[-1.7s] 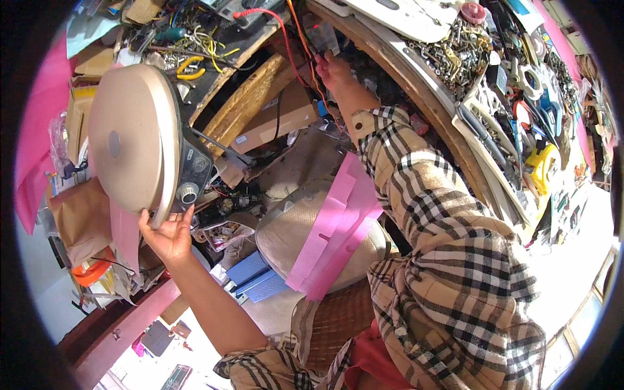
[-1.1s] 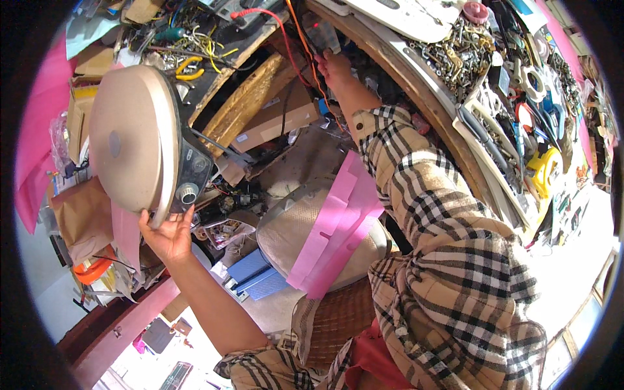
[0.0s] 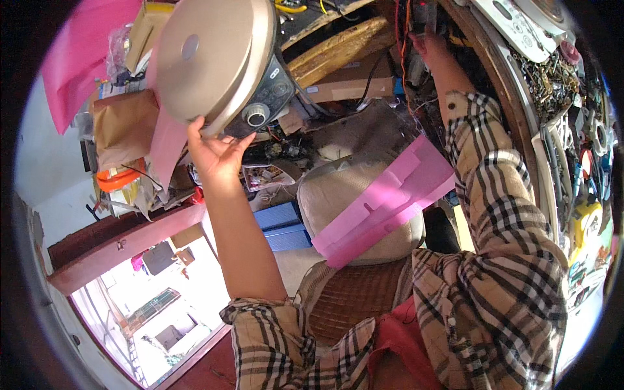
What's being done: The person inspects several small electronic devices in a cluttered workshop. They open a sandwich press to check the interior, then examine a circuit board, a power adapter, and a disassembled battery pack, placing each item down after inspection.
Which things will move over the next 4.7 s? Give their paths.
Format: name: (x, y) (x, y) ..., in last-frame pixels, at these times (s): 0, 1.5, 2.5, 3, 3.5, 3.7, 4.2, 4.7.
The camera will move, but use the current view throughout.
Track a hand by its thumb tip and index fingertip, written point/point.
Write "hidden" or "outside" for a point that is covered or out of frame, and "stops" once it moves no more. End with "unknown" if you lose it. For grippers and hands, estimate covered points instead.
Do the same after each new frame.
left hand: (200, 117)/(221, 108) (201, 125)/(222, 118) stops
right hand: (424, 26)/(421, 30) (291, 128)/(285, 82) (302, 127)/(290, 86) (302, 133)/(295, 88) (292, 128)/(283, 80) (296, 133)/(287, 85) (301, 132)/(295, 89) (299, 132)/(290, 86)

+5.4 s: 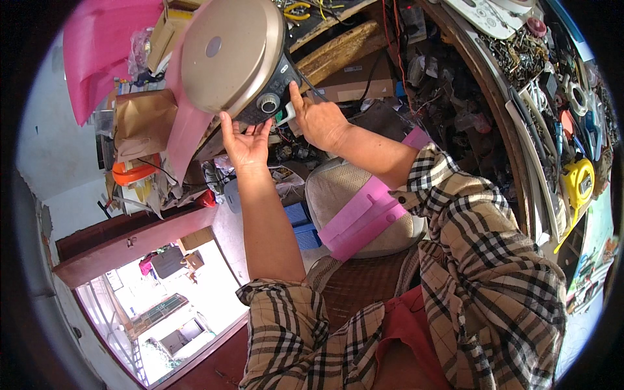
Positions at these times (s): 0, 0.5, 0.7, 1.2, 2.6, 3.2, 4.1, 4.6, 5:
beige electric sandwich press: (236, 58) (237, 57) (236, 57) (236, 58) (236, 58) (236, 60) (230, 56) (223, 50) (223, 49)
left hand: (221, 114)/(239, 113) (221, 114)/(239, 114) (221, 114)/(239, 114) (222, 114)/(239, 117) (218, 116)/(238, 120) (217, 118)/(243, 122) (230, 103)/(219, 96) (162, 70)/(152, 65) (158, 64)/(147, 62)
right hand: (307, 120)/(298, 80) (310, 120)/(298, 82) (309, 122)/(300, 85) (301, 118)/(293, 81) (308, 127)/(301, 94) (291, 139)/(288, 113) (323, 153)/(322, 157) (328, 152)/(330, 157) (328, 154)/(329, 158)

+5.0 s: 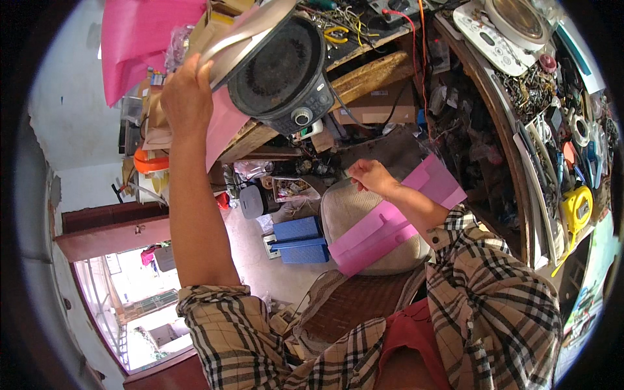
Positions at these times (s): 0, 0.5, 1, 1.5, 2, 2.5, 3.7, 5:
beige electric sandwich press: (270, 60) (271, 62) (262, 60) (255, 64) (254, 65) (254, 65) (259, 58) (260, 51)
left hand: (208, 63)/(197, 58) (225, 80)/(216, 70) (217, 68)/(206, 61) (207, 65)/(199, 52) (210, 63)/(201, 54) (210, 65)/(202, 53) (192, 48)/(186, 38) (173, 27)/(167, 21)
right hand: (350, 171)/(350, 175) (353, 169)/(354, 173) (285, 70)/(290, 42) (267, 68)/(264, 46) (272, 69)/(269, 46) (279, 76)/(282, 58) (275, 50)/(281, 45) (279, 40)/(287, 38)

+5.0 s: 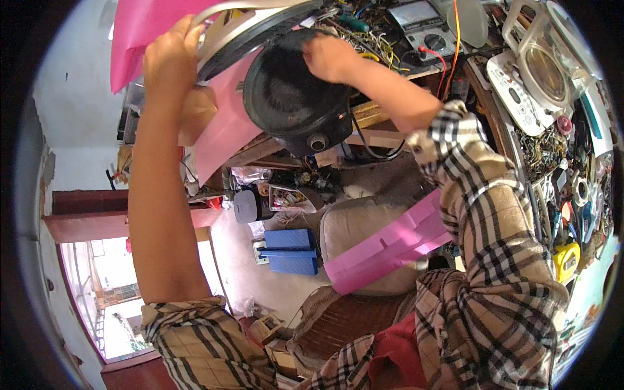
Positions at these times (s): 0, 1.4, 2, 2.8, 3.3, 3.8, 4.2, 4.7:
beige electric sandwich press: (288, 68) (291, 80) (291, 80) (291, 84) (296, 87) (296, 92) stops
left hand: (197, 25)/(191, 16) (212, 52)/(205, 39) (214, 53)/(206, 41) (234, 73)/(226, 53) (301, 132)/(293, 123) (303, 138)/(293, 124) (339, 195)/(328, 180) (351, 280)/(345, 270)
right hand: (306, 57)/(313, 55) (359, 144)/(360, 119) (350, 147)/(343, 116) (344, 195)/(340, 168) (385, 251)/(384, 238) (395, 244)/(395, 232) (405, 241)/(404, 227) (378, 149)/(377, 120)

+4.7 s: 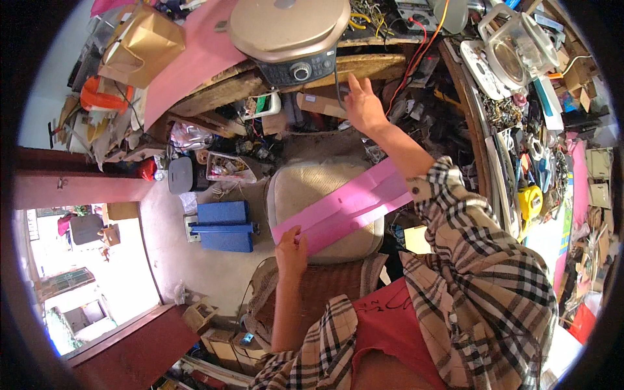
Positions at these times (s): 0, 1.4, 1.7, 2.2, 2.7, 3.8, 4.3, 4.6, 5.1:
beige electric sandwich press: (291, 29) (291, 29) (291, 29) (291, 29) (291, 29) (291, 29) (287, 25) (289, 18) (293, 8)
left hand: (308, 238)/(300, 228) (326, 247)/(319, 237) (327, 246)/(319, 237) (328, 246)/(320, 237) (328, 247)/(320, 236) (309, 215)/(301, 205) (300, 68)/(291, 59) (290, 38)/(279, 28) outside
right hand: (347, 99)/(352, 73) (328, 97)/(334, 64) (327, 98)/(334, 65) (326, 99)/(334, 65) (320, 96)/(332, 64) (334, 97)/(340, 68) (333, 120)/(333, 102) (328, 112)/(326, 98) (290, 36)/(291, 37)

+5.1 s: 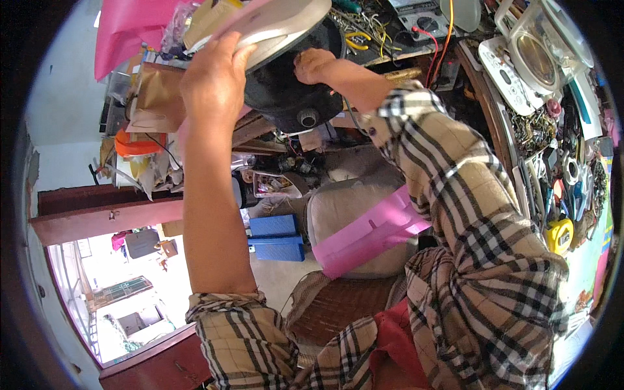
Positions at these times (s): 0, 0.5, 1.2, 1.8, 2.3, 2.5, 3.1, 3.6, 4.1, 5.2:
beige electric sandwich press: (281, 51) (277, 53) (276, 54) (274, 56) (281, 66) (283, 73) (281, 76) (279, 75) (288, 74) (290, 73)
black power cord with plug: (436, 88) (436, 88) (436, 88) (436, 88) (436, 88) (436, 88) (441, 84) (444, 112) (417, 129) (369, 90)
left hand: (247, 48)/(231, 36) (246, 50)/(231, 38) (245, 55)/(233, 43) (257, 74)/(244, 63) (297, 116)/(286, 107) (298, 116)/(287, 107) (296, 118)/(287, 107) (295, 121)/(283, 107) (269, 124)/(294, 131) (281, 127)/(290, 124)
right hand: (294, 70)/(297, 68) (285, 72)/(292, 66) (284, 58)/(277, 49) (361, 78)/(360, 82) (436, 86)/(441, 90) (442, 81)/(441, 81) (440, 80)/(444, 81) (450, 107)/(452, 113) (422, 129)/(427, 128) (371, 89)/(375, 91)

